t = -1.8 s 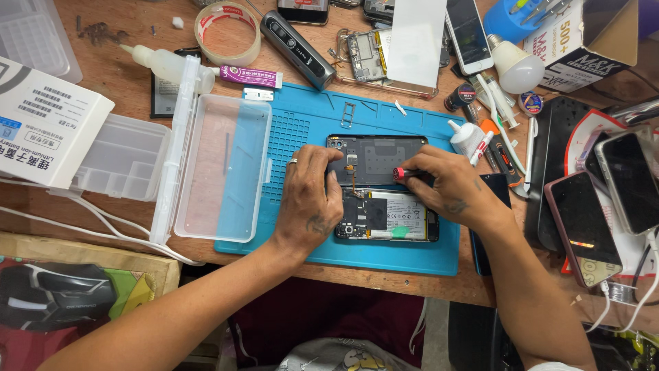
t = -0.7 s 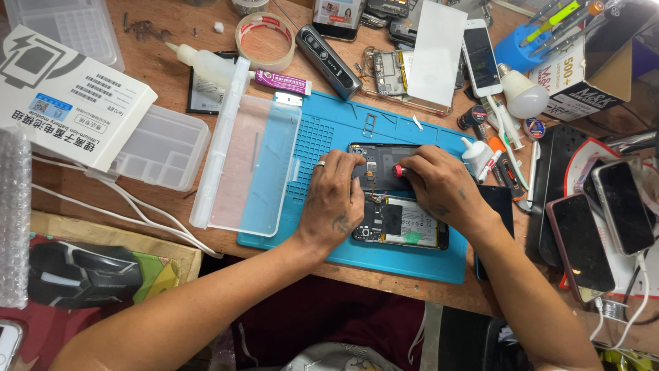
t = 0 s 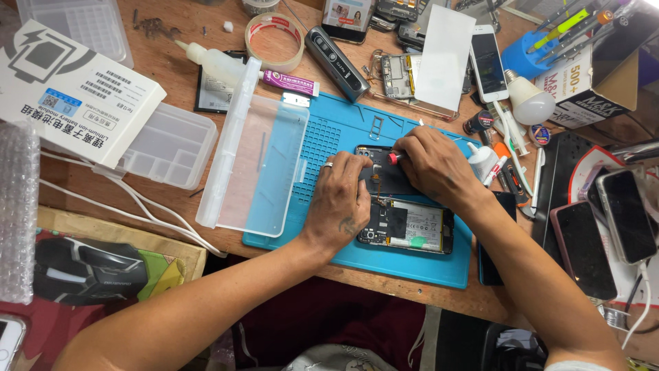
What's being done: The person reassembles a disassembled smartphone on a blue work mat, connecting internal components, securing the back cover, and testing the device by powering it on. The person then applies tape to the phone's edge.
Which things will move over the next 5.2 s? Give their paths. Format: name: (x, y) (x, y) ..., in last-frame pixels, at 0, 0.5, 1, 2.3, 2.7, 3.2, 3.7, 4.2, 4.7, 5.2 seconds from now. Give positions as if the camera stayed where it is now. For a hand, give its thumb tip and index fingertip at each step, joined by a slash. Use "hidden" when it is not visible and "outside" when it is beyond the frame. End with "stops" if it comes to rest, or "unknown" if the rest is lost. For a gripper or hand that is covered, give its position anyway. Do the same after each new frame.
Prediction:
red-capped precision screwdriver: (395, 158) (396, 151) (402, 149) (403, 151) (406, 148) (405, 148) (405, 153) (401, 157) (403, 150) (417, 120)
right hand: (401, 158)/(403, 146) (402, 152)/(402, 142) (407, 151)/(406, 142) (407, 152)/(409, 144) (410, 153)/(410, 144) (408, 153)/(408, 145) (409, 156)/(407, 148) (408, 162)/(405, 150) (410, 156)/(408, 147) (422, 129)/(423, 110)

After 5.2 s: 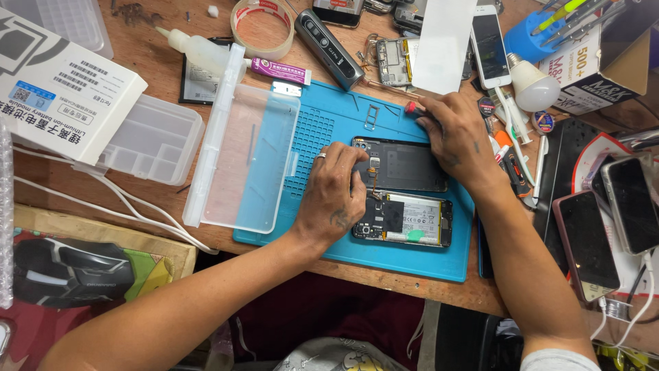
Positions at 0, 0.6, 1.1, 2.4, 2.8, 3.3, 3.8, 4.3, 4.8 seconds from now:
red-capped precision screwdriver: (415, 108) (433, 107) stops
left hand: (358, 176)/(364, 162) (358, 177)/(364, 161) (359, 177)/(365, 162) (358, 174)/(352, 169) (363, 194)/(356, 186) (365, 242)/(357, 206) stops
right hand: (420, 118)/(421, 97) (396, 146)/(396, 138) (393, 149)/(394, 140) (416, 143)/(417, 135) (425, 230)/(426, 196) (416, 244)/(430, 202) (408, 235)/(422, 197) (422, 250)/(433, 201) (418, 258)/(427, 193)

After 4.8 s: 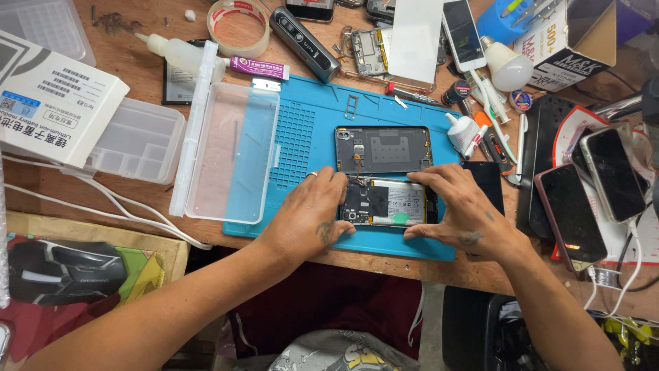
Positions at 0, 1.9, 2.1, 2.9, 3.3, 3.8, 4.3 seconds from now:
black smartphone body with screen and battery: (387, 203) (384, 200) (384, 199) (387, 203) (389, 202) (395, 204) (404, 200)
left hand: (353, 234)/(340, 197) (349, 231)/(339, 194) (349, 229)/(340, 192) (347, 230)/(341, 186) (350, 231)/(342, 190) (351, 227)/(359, 203) (359, 208)/(370, 199)

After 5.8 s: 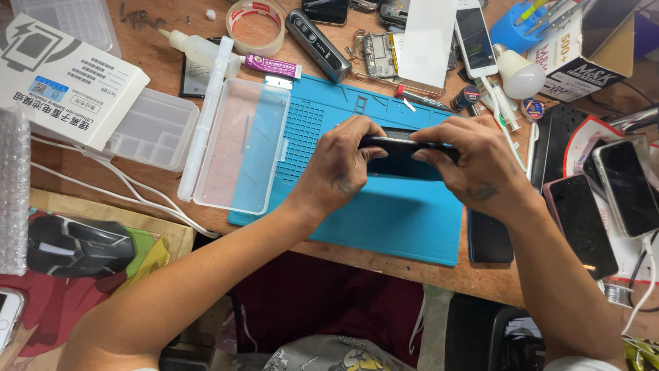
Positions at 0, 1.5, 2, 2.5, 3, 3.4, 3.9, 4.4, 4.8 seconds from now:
black smartphone body with screen and battery: (408, 157) (403, 145) (413, 150) (403, 173) (395, 178) (393, 178) (393, 177) (392, 178) (397, 186)
dark phone back cover: (396, 134) (369, 163) (383, 179) (374, 195) (387, 202) hidden hidden hidden hidden
left hand: (369, 146)/(379, 142) (367, 192)/(346, 126) (372, 206)/(353, 152) (371, 215)/(351, 163) (369, 214)/(350, 160) (369, 213)/(346, 153) (370, 213)/(347, 152) (346, 165)/(338, 151) (350, 172)/(347, 164)
right hand: (416, 157)/(417, 140) (409, 182)/(409, 123) (422, 189)/(410, 134) (422, 207)/(401, 157) (416, 212)/(397, 158) (411, 214)/(395, 158) (409, 217)/(393, 158) (407, 219)/(390, 156) (416, 224)/(389, 162)

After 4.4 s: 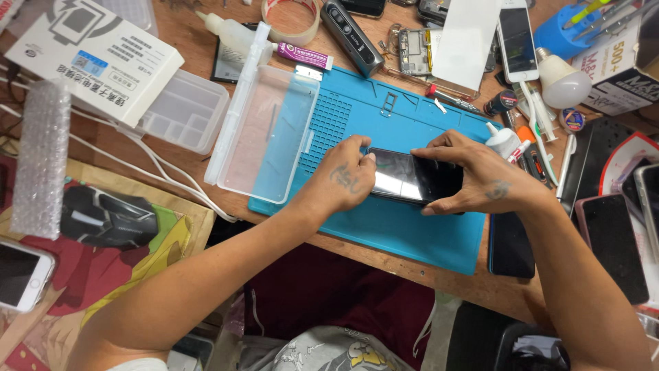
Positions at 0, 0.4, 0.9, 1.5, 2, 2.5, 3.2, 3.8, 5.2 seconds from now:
black smartphone body with screen and battery: (415, 176) (420, 185) (417, 196) (414, 201) (412, 201) (412, 202) (418, 211) (427, 240) (417, 174)
left hand: (369, 158)/(362, 143) (372, 166)/(370, 157) (381, 191)/(388, 199) (381, 198)/(387, 211) (377, 198)/(383, 214) (374, 176)/(396, 187) (377, 185)/(399, 191) (386, 198)/(406, 218) (373, 178)/(377, 154)
right hand: (426, 219)/(415, 153) (434, 225)/(414, 160) (435, 235)/(410, 170) (431, 242)/(403, 175) (431, 242)/(403, 174) (431, 241)/(401, 175) (429, 216)/(408, 188) (422, 207)/(415, 223) (454, 177)/(448, 160)

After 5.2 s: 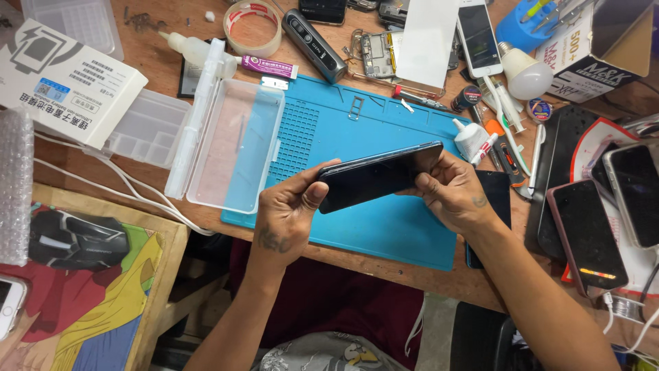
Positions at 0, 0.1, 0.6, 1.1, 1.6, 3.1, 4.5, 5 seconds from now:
black smartphone body with screen and battery: (380, 177) (379, 179) (374, 183) (376, 188) (378, 192) (383, 191) (383, 179) (388, 182)
left hand: (329, 186)/(337, 162) (328, 186)/(334, 163) (327, 191)/(333, 171) (331, 197)/(336, 178) (338, 199)/(347, 185) (331, 201)/(342, 183) (340, 196)/(348, 179) (340, 197)/(345, 179)
right hand: (421, 177)/(415, 161) (418, 180)/(416, 169) (415, 186)/(410, 177) (434, 170)/(420, 162) (412, 186)/(407, 175) (348, 204)/(334, 183) (352, 188)/(358, 168) (381, 198)/(378, 164)

